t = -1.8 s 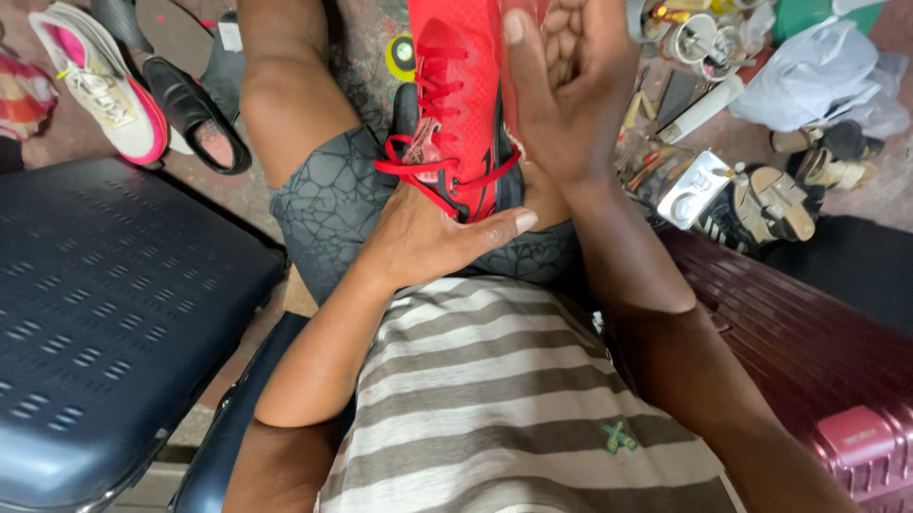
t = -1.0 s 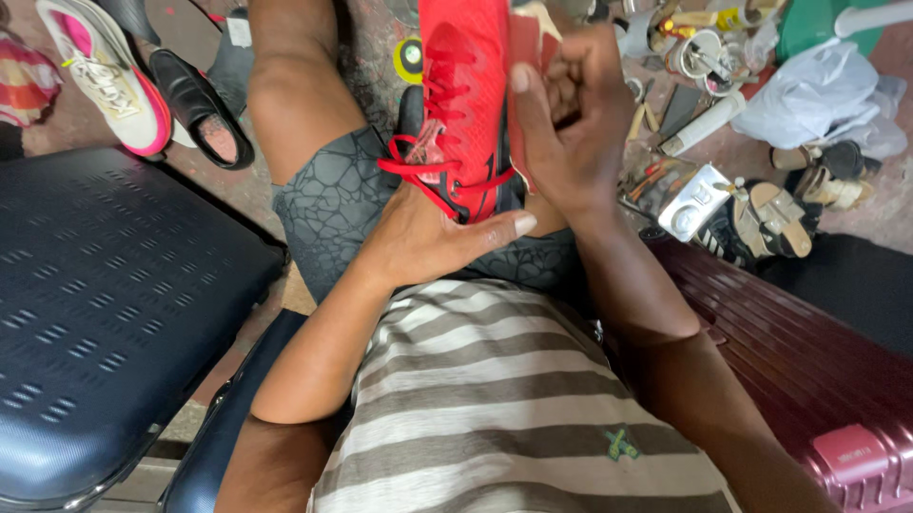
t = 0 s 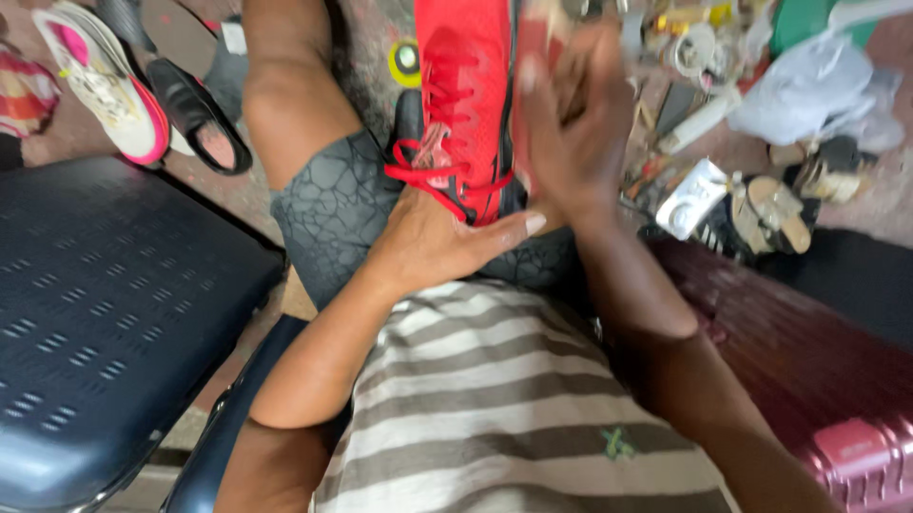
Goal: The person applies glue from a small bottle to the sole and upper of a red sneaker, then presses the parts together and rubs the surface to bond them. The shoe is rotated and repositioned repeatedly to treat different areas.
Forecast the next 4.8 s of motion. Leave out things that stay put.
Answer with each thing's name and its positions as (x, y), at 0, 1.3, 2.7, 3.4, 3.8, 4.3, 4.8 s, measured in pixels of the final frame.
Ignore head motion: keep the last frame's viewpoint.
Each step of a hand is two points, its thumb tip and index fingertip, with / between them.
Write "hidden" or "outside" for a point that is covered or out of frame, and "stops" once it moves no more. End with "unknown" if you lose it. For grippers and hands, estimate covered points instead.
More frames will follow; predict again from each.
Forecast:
red sneaker: (465, 97) (461, 108) (474, 103) (495, 88) (506, 105) (485, 113) (425, 133)
reddish-brown sandpaper piece: (531, 57) (517, 88) (596, 56) (612, 59) (614, 81) (604, 73) (535, 85)
left hand: (534, 226)/(511, 165) (491, 223)/(490, 170) (538, 226)/(513, 169) (544, 232)/(527, 181) (540, 231)/(530, 201) (520, 216)/(504, 184) (460, 260)/(454, 198)
right hand: (522, 55)/(551, 67) (512, 41)/(544, 53) (572, 31)/outside (567, 83)/(607, 11) (598, 72)/(602, 40) (577, 81)/(585, 46) (520, 50)/(517, 18)

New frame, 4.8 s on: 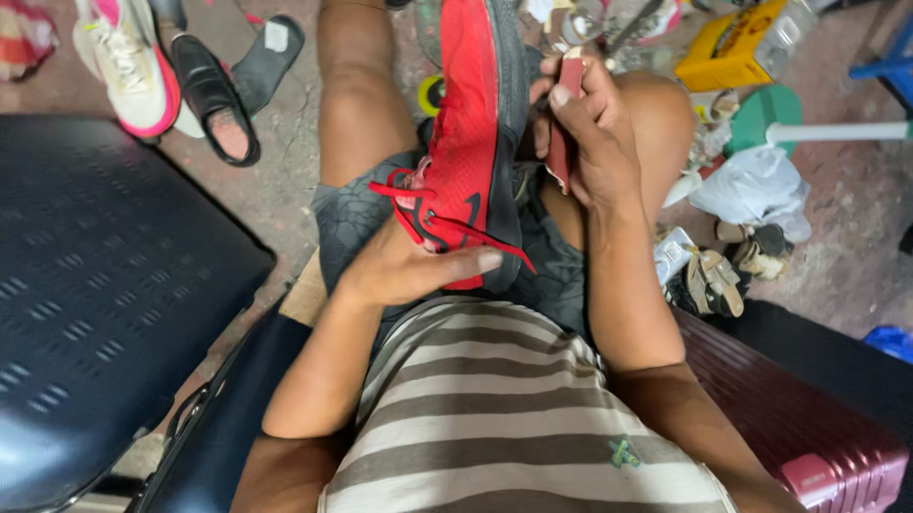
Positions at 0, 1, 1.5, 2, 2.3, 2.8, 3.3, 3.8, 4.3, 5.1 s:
red sneaker: (475, 143) (410, 100) (502, 97) (476, 101) (443, 95) (499, 141) (498, 166) (492, 175) (492, 109) (521, 78)
reddish-brown sandpaper piece: (564, 121) (485, 192) (515, 210) (522, 208) (522, 201) hidden hidden hidden (691, 144) (633, 166)
left hand: (492, 261)/(488, 205) (438, 103)/(427, 93) (344, 64)/(445, 23) (419, 186)/(386, 138) (497, 169)/(460, 149) (517, 244)/(517, 186) (549, 321)/(518, 184) (537, 288)/(507, 140) (488, 294)/(455, 129) (515, 224)/(454, 93)
right hand: (559, 89)/(555, 64) (472, 115)/(429, 136) (556, 93)/(476, 107) (576, 89)/(482, 115) (561, 73)/(476, 117) (598, 93)/(493, 61) (571, 75)/(476, 79) (539, 76)/(475, 82) (634, 172)/(592, 192) (855, 419)/(815, 424)

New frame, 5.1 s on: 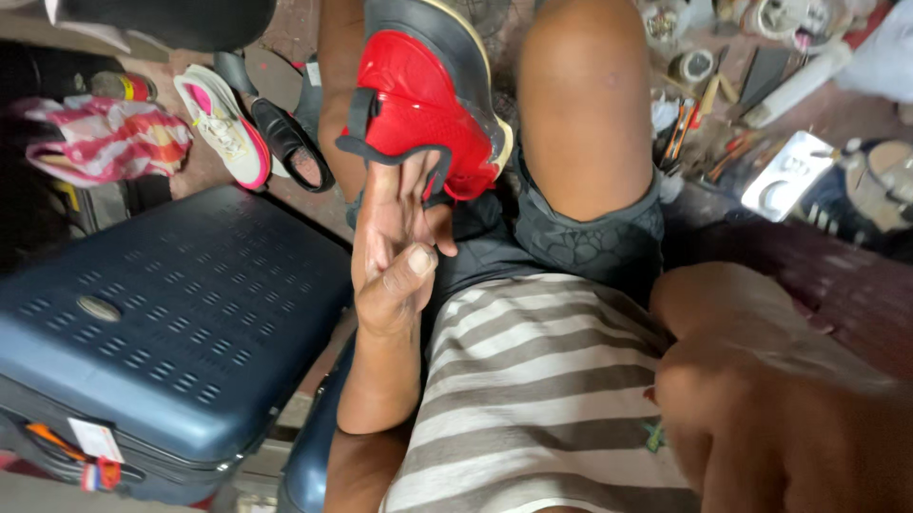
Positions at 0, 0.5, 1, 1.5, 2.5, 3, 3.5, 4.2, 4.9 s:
red sneaker: (425, 100) (452, 82) (463, 13) (476, 11) (523, 90) (536, 87) (547, 82) (540, 83) (535, 87)
small translucent glue bottle: hidden hidden hidden hidden (752, 75) (715, 96) (703, 93) (710, 87) (707, 84)
left hand: (422, 258)/(391, 121) (447, 207)/(398, 98) (476, 141)/(408, 40) (468, 96)/(458, 36) (574, 127)/(583, 75) (595, 112)/(589, 74) (605, 96)/(584, 80) (591, 98)/(580, 74) (593, 97)/(579, 71)
right hand: (864, 455)/(845, 449) (713, 73)/(677, 104) (595, 114)/(624, 92) (588, 91)/(605, 72) (747, 98)/(783, 30) (720, 116)/(746, 47) (695, 109)/(732, 50) (696, 105)/(737, 45) (697, 103)/(738, 40)

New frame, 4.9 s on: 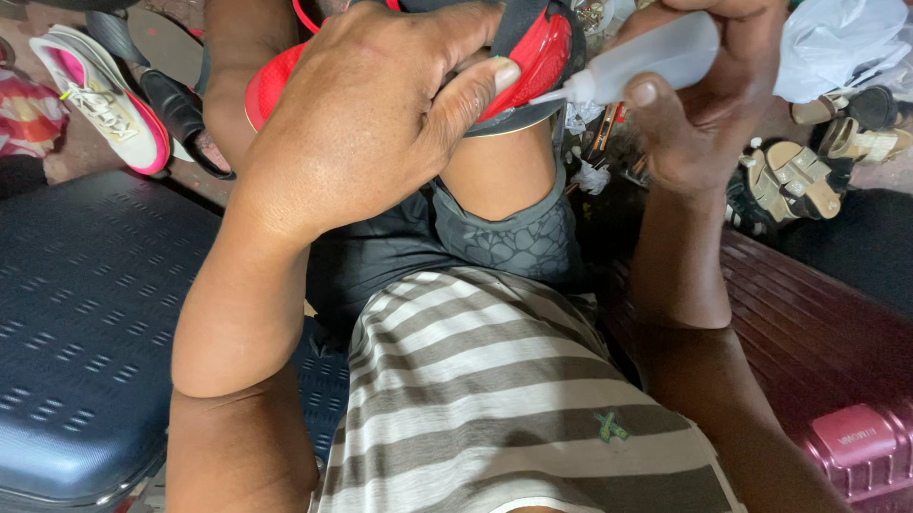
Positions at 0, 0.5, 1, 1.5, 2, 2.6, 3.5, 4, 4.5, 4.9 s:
red sneaker: (442, 60) (443, 60) (443, 62) (455, 62) (491, 51) (506, 45) (508, 46) (510, 47) (503, 54) (499, 46)
small translucent glue bottle: (646, 61) (642, 63) (644, 62) (652, 63) (699, 57) (607, 62) (605, 69) (599, 73) (609, 68) (611, 54)
left hand: (510, 75)/(496, 41) (515, 75)/(500, 42) (504, 76)/(501, 50) (513, 79)/(500, 59) (516, 71)/(512, 44) (524, 82)/(529, 59) (518, 91)/(500, 95) (512, 73)/(529, 46) (516, 87)/(525, 60) (515, 105)/(526, 53)
right hand: (634, 84)/(679, 10) (627, 81)/(669, 18) (630, 85)/(675, 12) (642, 86)/(686, 0) (688, 73)/outside (558, 84)/outside (554, 79)/outside (545, 87)/outside (561, 78)/outside (570, 60)/outside

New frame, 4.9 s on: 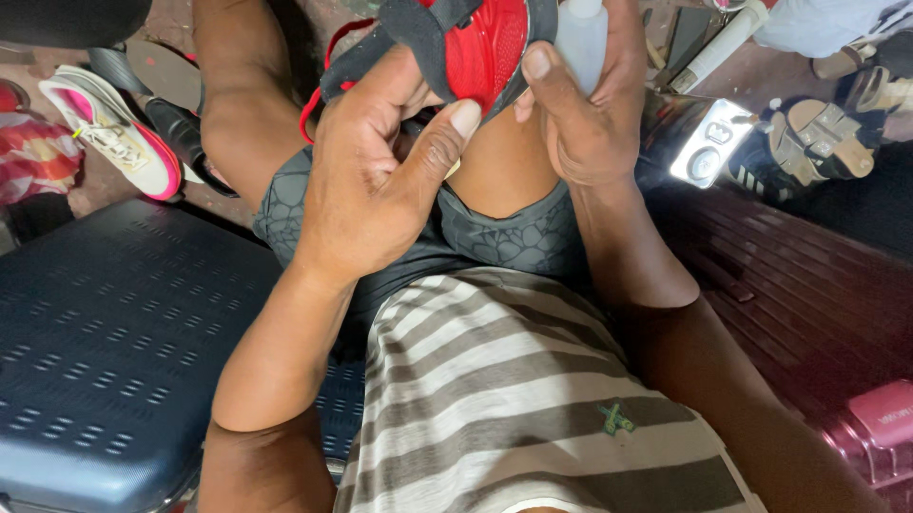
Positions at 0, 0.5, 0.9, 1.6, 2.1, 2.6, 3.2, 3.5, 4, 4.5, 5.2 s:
red sneaker: (456, 50) (462, 54) (459, 54) (451, 54) (441, 56) (440, 54) (432, 76) (425, 88) (401, 129) (393, 130) (338, 152)
small translucent glue bottle: (581, 43) (583, 45) (573, 40) (571, 57) (559, 58) (564, 48) (564, 41) (565, 55) (578, 71) (558, 52) (498, 45)
left hand: (472, 112)/(478, 58) (475, 104)/(478, 68) (473, 98)/(482, 66) (463, 98)/(469, 41) (457, 83)/(467, 56) (441, 94)/(456, 68) (416, 133)/(444, 76) (454, 202)/(451, 104) (510, 257)/(474, 157) (513, 248)/(463, 159) (506, 254)/(420, 172)
right hand: (536, 54)/outside (533, 58)/outside (533, 53)/outside (511, 85)/outside (490, 85)/outside (503, 71)/outside (515, 56)/outside (511, 72)/outside (527, 84)/(521, 41) (518, 62)/(503, 24) (474, 51)/(447, 37)

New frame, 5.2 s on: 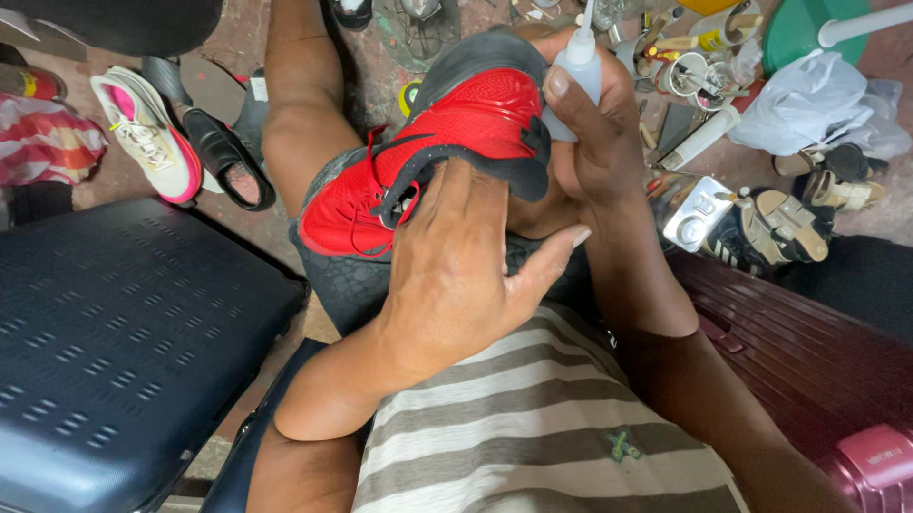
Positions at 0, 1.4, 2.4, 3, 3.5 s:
red sneaker: (435, 143) (414, 160) (495, 157) (488, 162) (482, 168)
small translucent glue bottle: (573, 80) (567, 98) (607, 105) (595, 95) (593, 98)
left hand: (574, 238)/(519, 157) (535, 240)/(494, 175) (561, 219)/(546, 174) (471, 182)/(520, 172) (509, 192)/(529, 212)
right hand: (558, 80)/(529, 70) (541, 109)/(515, 96) (574, 109)/(561, 101) (550, 117)/(556, 109) (548, 120)/(550, 106)

